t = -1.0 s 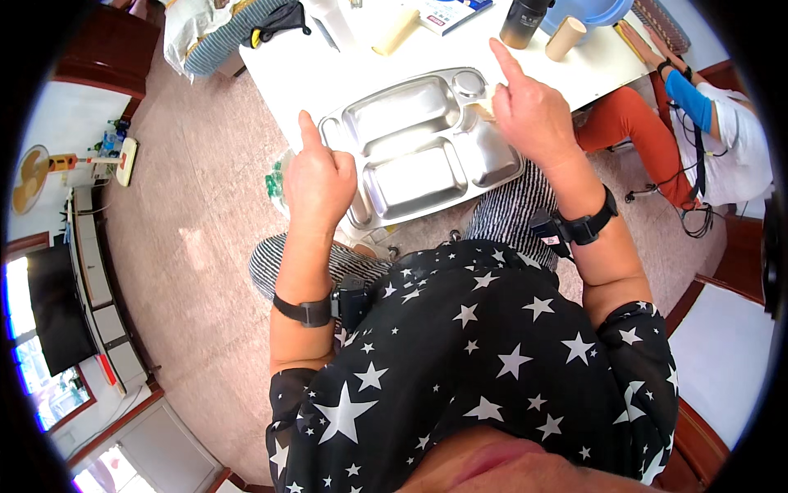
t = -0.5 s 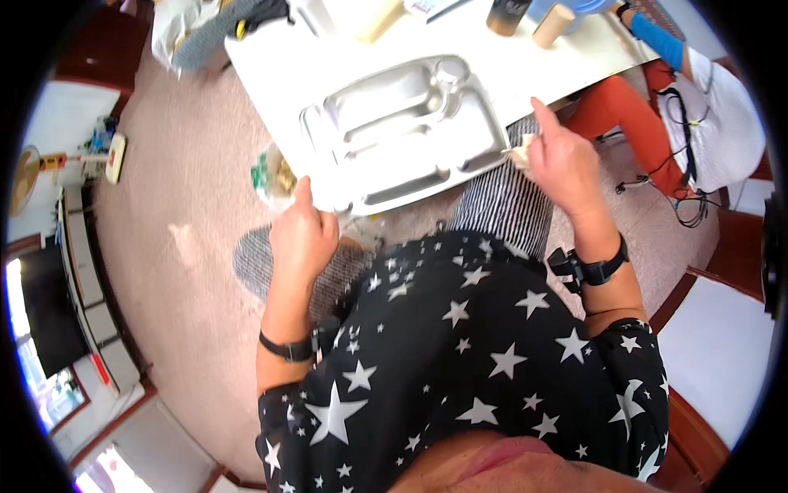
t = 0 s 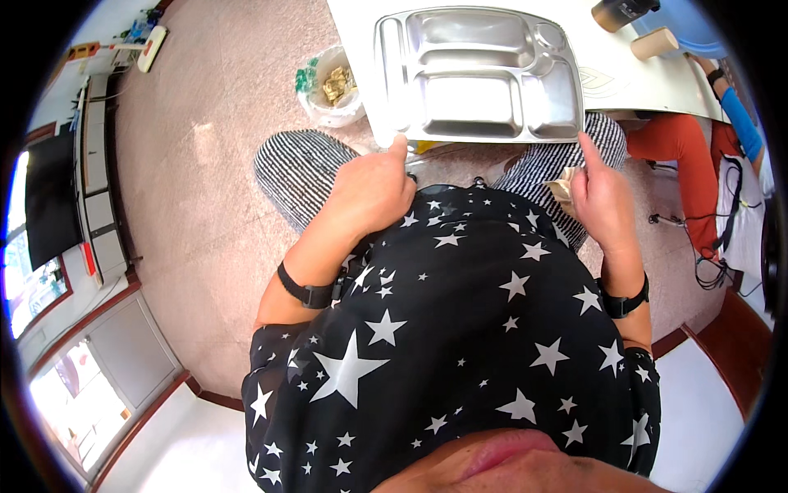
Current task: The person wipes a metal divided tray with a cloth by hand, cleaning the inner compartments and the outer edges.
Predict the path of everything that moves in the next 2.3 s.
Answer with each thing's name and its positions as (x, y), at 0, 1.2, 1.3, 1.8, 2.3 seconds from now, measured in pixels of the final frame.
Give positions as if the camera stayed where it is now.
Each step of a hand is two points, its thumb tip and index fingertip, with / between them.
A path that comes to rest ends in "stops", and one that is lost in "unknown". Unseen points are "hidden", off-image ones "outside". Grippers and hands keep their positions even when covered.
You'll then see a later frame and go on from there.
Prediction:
metal divided tray: (478, 76) (478, 76) (478, 76) (386, 18) (426, 98)
crumpled cream cloth: (563, 189) (548, 184) (550, 178) (540, 173) (520, 200)
left hand: (399, 179)/(394, 136) (447, 151)/(469, 105) (454, 131)/(473, 99) (283, 62)/(291, 54) (352, 135)/(365, 123)
right hand: (578, 169)/(581, 135) (565, 154)/(565, 139) (567, 153)/(561, 134) (554, 144)/(540, 127) (517, 162)/(504, 168)

